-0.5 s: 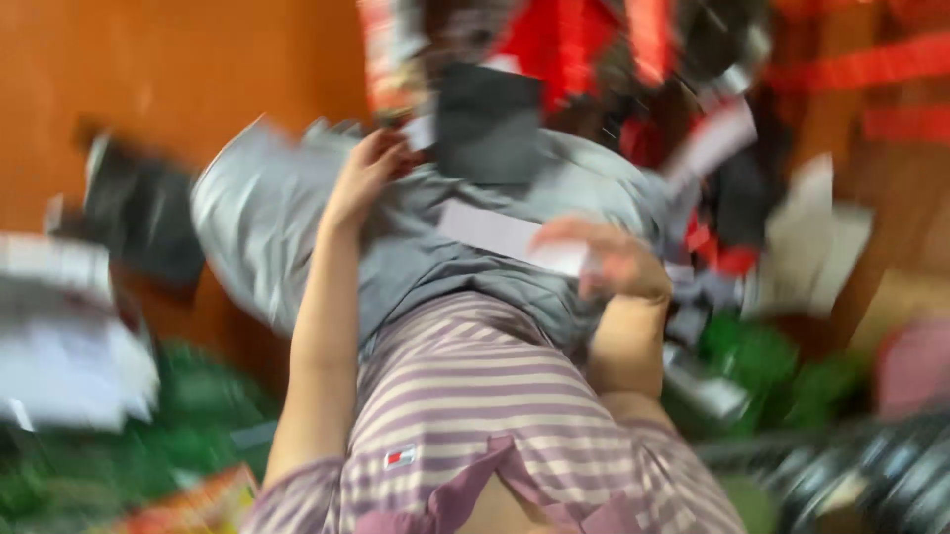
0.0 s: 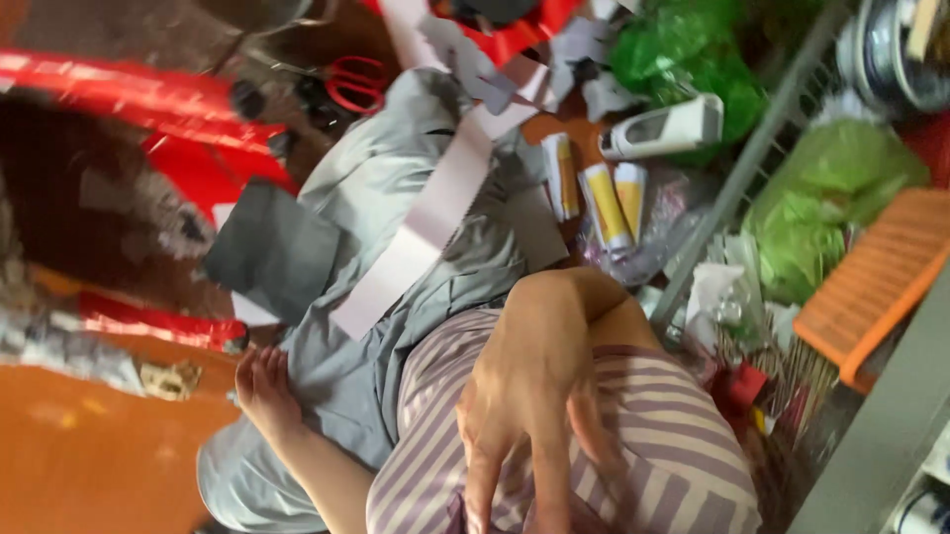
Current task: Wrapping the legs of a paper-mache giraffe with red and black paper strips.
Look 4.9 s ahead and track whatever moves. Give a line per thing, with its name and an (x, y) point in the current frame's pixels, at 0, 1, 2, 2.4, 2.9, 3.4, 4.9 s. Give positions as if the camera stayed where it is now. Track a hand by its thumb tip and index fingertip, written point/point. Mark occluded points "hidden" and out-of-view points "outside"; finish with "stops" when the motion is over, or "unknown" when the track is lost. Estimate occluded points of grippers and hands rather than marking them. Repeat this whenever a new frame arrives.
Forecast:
yellow and white printed paper sheet: (606, 208) (596, 164) (401, 202) (355, 296) (319, 275) (354, 269) (377, 224)
left hand: (252, 363)/(250, 350) (246, 355)/(243, 342) (325, 237)/(328, 194) (341, 256)/(330, 225) (314, 277)/(301, 258) (310, 267)/(310, 258) (358, 251)/(342, 243)
right hand: (461, 213)/(456, 191) (565, 127)/(572, 124) (393, 290)/(379, 286) (337, 268)/(311, 250) (300, 256)/(304, 249) outside (359, 154)/(347, 145)

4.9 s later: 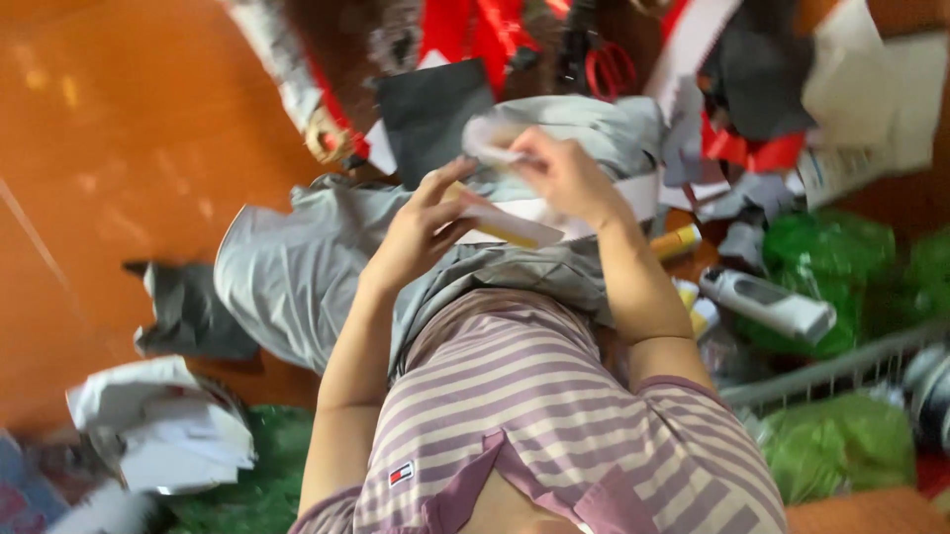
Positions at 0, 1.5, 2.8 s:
yellow and white printed paper sheet: (502, 217) (334, 145) (311, 81)
left hand: (474, 222)/(469, 208) (294, 38)/(292, 72) (319, 85)/(291, 61)
right hand: (521, 166)/(519, 155) (298, 77)/(312, 28) (324, 53)/(330, 71)

